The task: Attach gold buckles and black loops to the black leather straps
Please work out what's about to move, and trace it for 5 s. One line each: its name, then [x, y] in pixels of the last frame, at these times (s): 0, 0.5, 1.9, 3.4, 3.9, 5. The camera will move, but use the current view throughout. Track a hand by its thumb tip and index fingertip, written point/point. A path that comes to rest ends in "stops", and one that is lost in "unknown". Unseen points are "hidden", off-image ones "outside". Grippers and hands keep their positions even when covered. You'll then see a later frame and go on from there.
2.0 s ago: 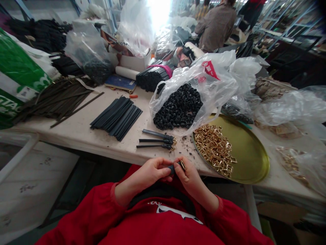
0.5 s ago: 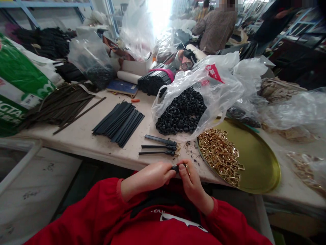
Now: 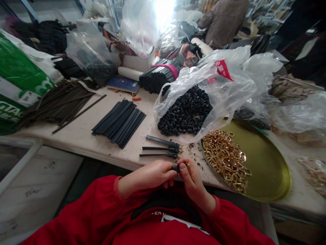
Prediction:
black leather strap: [174, 168] [158, 183] [155, 146] stops
black leather strap: hidden hidden hidden [158, 176] [177, 154] [185, 161]
small black loop: hidden hidden hidden [184, 132] [186, 150] hidden
left hand: [177, 171]/[175, 182] [181, 174]/[173, 176] [123, 127]/[124, 128] [170, 157]/[174, 156] [176, 157]/[176, 164] [189, 165]/[186, 169]
right hand: [183, 164]/[179, 165] [184, 166]/[180, 170] [166, 154]/[169, 140] [183, 133]/[183, 133] [189, 149]/[186, 148] [209, 153]/[207, 155]

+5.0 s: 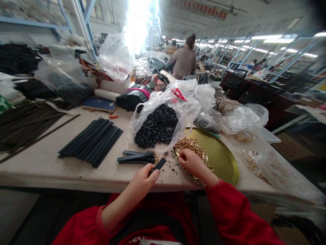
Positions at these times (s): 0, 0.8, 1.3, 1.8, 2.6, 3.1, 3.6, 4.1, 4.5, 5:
black leather strap: [157, 167] [151, 166] [153, 180] [155, 176] [146, 165] [145, 157] [148, 169] [150, 173] [147, 180] [151, 182]
gold buckle: [179, 155] [160, 168] [156, 178] [152, 177] [155, 163] [153, 157] [154, 160] [158, 166] [161, 170] [164, 176]
small black loop: hidden hidden hidden hidden hidden [160, 143] [155, 163] [154, 172] [155, 181] [155, 181]
left hand: [160, 170]/[160, 174] [152, 171]/[153, 177] [156, 183]/[157, 187] [154, 182]/[153, 187] [149, 168]/[150, 169] [145, 160]/[144, 167] [150, 170]/[153, 174] [148, 175]/[147, 170] [152, 179]/[147, 178] [153, 186]/[153, 183]
right hand: [180, 158]/[179, 160] [162, 171]/[164, 175] [160, 174]/[161, 176] [159, 175]/[156, 179] [159, 148]/[158, 155] [161, 145]/[160, 146] [156, 166]/[156, 164] [155, 175]/[156, 176] [155, 178]/[153, 180] [157, 178]/[157, 174]

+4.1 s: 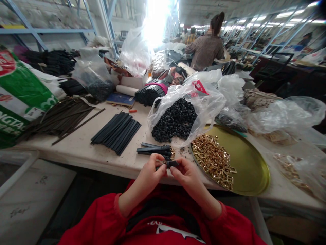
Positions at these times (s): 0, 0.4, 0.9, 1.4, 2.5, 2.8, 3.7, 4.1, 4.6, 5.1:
black leather strap: [169, 164] [166, 171] [169, 173] [171, 188] [154, 149] [154, 147] stops
gold buckle: [175, 158] [178, 163] [181, 169] hidden hidden hidden hidden hidden hidden hidden
small black loop: [172, 163] [172, 172] [172, 172] hidden hidden hidden hidden hidden hidden hidden
black leather strap: hidden hidden hidden hidden hidden hidden [149, 169] [152, 169] [163, 156] [166, 169]
small black loop: hidden hidden hidden hidden hidden hidden hidden [181, 136] [177, 152] [171, 166]
left hand: [166, 166]/[164, 161] [169, 170]/[164, 169] [170, 176]/[170, 173] [175, 191]/[174, 185] [139, 137]/[137, 138] [124, 134]/[125, 135] [155, 155]/[156, 149] [160, 161]/[161, 148] [163, 162]/[167, 163] [168, 168]/[167, 176]
right hand: [173, 166]/[173, 167] [173, 169]/[171, 171] [174, 170]/[174, 166] [176, 187]/[174, 189] [167, 147]/[167, 145] [167, 149]/[167, 145] [180, 137]/[182, 138] [181, 139]/[178, 135] [179, 149]/[178, 152] [172, 166]/[171, 163]

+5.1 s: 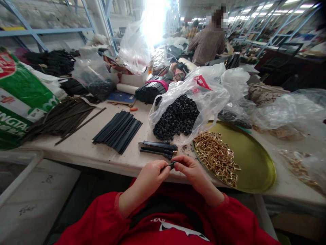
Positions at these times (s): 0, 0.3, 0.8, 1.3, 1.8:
black leather strap: [168, 167] [176, 162] [170, 156] [174, 160] [175, 166]
left hand: [170, 167]/[169, 174] [171, 166]/[173, 159] [167, 160]/[167, 162] [174, 163]/[172, 166] [176, 168]/[175, 174]
right hand: [173, 164]/[173, 161] [173, 167]/[172, 163] [202, 144]/[204, 144] [201, 146]/[202, 144] [199, 144]/[197, 144]

